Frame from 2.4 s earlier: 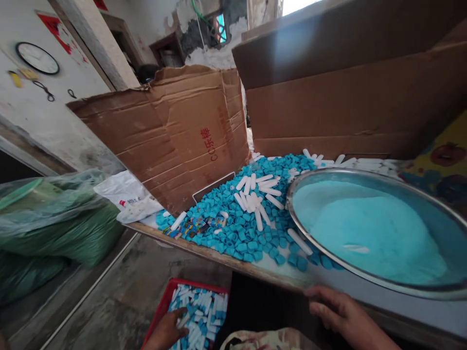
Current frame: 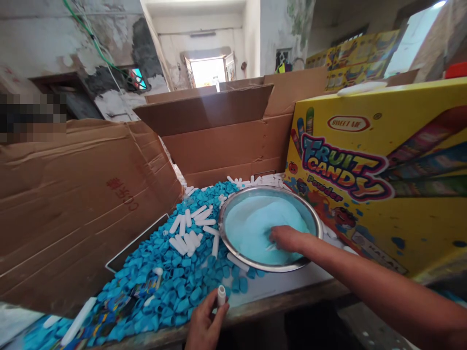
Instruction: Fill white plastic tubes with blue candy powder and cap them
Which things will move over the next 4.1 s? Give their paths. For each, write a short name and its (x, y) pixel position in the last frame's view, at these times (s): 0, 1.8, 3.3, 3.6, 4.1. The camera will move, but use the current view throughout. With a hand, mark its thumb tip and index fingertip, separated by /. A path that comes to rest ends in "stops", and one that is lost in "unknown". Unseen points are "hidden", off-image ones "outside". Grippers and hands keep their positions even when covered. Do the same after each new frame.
white plastic tube: (221, 297) (226, 287) (266, 241) (264, 237) (264, 238)
small plastic scoop: (271, 245) hidden (275, 231) (270, 225) (269, 226)
left hand: (227, 302)/(227, 292) (234, 293)/(232, 281) (266, 248)/(269, 245) stops

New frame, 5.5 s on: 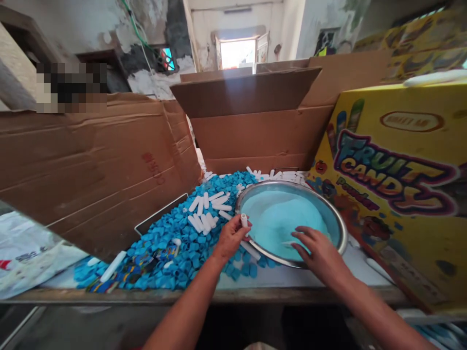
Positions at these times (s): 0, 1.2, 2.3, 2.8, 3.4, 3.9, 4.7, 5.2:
white plastic tube: (244, 222) (221, 268) (236, 283) (238, 286) (246, 289) (216, 282) (220, 277) (202, 279)
blue plastic cap: hidden (234, 264) (245, 276) (246, 280) (250, 283) (223, 273) (223, 267) (206, 268)
left hand: (250, 228)/(249, 219) (227, 276)/(229, 267) (235, 290)/(240, 288) (241, 296)/(244, 296) (257, 294)/(260, 301) (223, 288)/(224, 290) (236, 282)/(234, 280) (218, 280)/(213, 279)
right hand: (292, 248)/(288, 245) (233, 267)/(237, 271) (246, 272)/(249, 277) (245, 278)/(250, 280) (250, 284)/(254, 281) (251, 283)/(246, 283) (240, 287)/(239, 282) (239, 271)/(232, 272)

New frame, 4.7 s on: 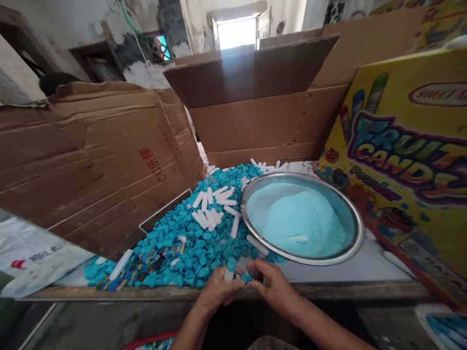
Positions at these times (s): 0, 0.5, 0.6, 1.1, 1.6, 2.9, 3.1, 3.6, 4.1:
white plastic tube: (228, 275) (210, 277) (208, 276) (214, 276) (219, 276) (236, 280) (250, 288) (256, 295) (261, 294)
blue plastic cap: (231, 264) (213, 266) (212, 266) (218, 265) (223, 265) (242, 272) (258, 281) (265, 292) (270, 291)
blue plastic cap: hidden hidden hidden hidden hidden (270, 275) (273, 274) (275, 292) (279, 287)
blue plastic cap: (246, 277) (242, 272) (241, 271) (237, 267) (244, 270) hidden hidden hidden hidden
left hand: (245, 281)/(243, 277) (227, 278)/(221, 276) (226, 277)/(221, 275) (230, 276)/(227, 273) (230, 277)/(231, 273) (250, 288)/(250, 284) (260, 299)/(259, 298) (263, 312)/(262, 308) (269, 311)/(268, 306)
right hand: (250, 284)/(248, 279) (247, 267)/(240, 269) (239, 263)/(232, 266) (242, 271)/(239, 269) (296, 278)/(281, 273) (267, 279)/(268, 276) (271, 276)/(273, 280) (273, 293)/(279, 297) (277, 290)/(284, 299)

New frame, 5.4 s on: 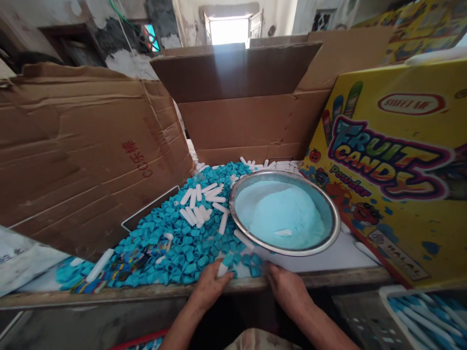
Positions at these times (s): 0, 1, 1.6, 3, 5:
white plastic tube: (222, 269) (234, 275) (243, 286) hidden hidden
small plastic scoop: (284, 232) (284, 232) (284, 232) (284, 232) (273, 227)
blue plastic cap: (228, 261) (239, 265) (252, 282) hidden hidden
left hand: (234, 273)/(236, 267) (251, 281)/(248, 280) (252, 300)/(253, 297) (229, 254)/(242, 244) unknown
right hand: (271, 273)/(263, 266) (252, 278)/(243, 277) (253, 283)/(256, 286) unknown

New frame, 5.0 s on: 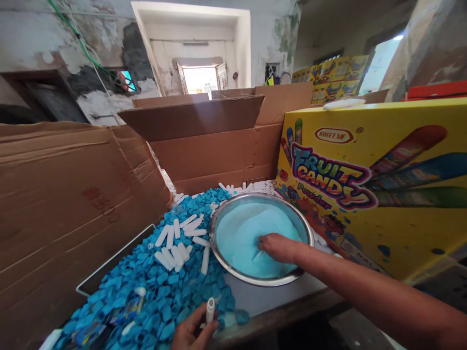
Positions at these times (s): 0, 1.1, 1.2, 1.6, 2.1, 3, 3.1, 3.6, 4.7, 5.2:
white plastic tube: hidden (207, 311) (205, 312) (228, 270) (228, 271) (238, 253) (244, 251) (257, 249) stops
small plastic scoop: (257, 254) hidden hidden (257, 250) (259, 249) (262, 246) (265, 243) (271, 236) (262, 234) (262, 231)
right hand: (267, 250)/(264, 254) (257, 263)/(254, 265) (258, 265)/(253, 264) (269, 255)/(262, 253) (267, 257)/(264, 263) (273, 250)/(267, 248) (276, 247)/(270, 245) (283, 234)/(275, 236) (267, 229)/(266, 234) (274, 222)/(266, 227)

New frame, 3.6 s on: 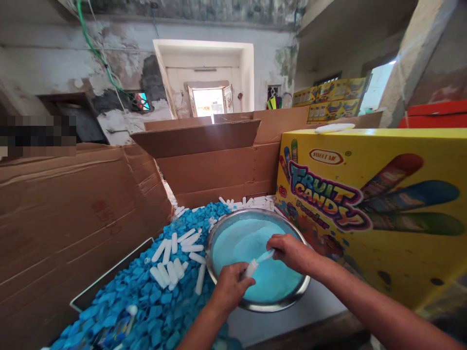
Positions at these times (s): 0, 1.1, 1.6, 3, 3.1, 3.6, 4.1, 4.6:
white plastic tube: (250, 269) (250, 269) (247, 270) (219, 275) (214, 279) (222, 324) (228, 338) outside
small plastic scoop: (265, 256) (256, 254) (256, 250) (259, 281) stops
blue plastic cap: hidden hidden hidden hidden hidden (235, 316) (241, 332) outside
left hand: (252, 280)/(253, 283) (251, 280)/(249, 282) (249, 279)/(249, 280) (225, 284)/(225, 274) (219, 290)/(221, 280) (225, 339)/(227, 336) outside outside
right hand: (277, 254)/(269, 256) (261, 248)/(260, 253) (268, 241)/(261, 246) outside outside (233, 312)/(239, 317) (237, 332)/(243, 337) outside

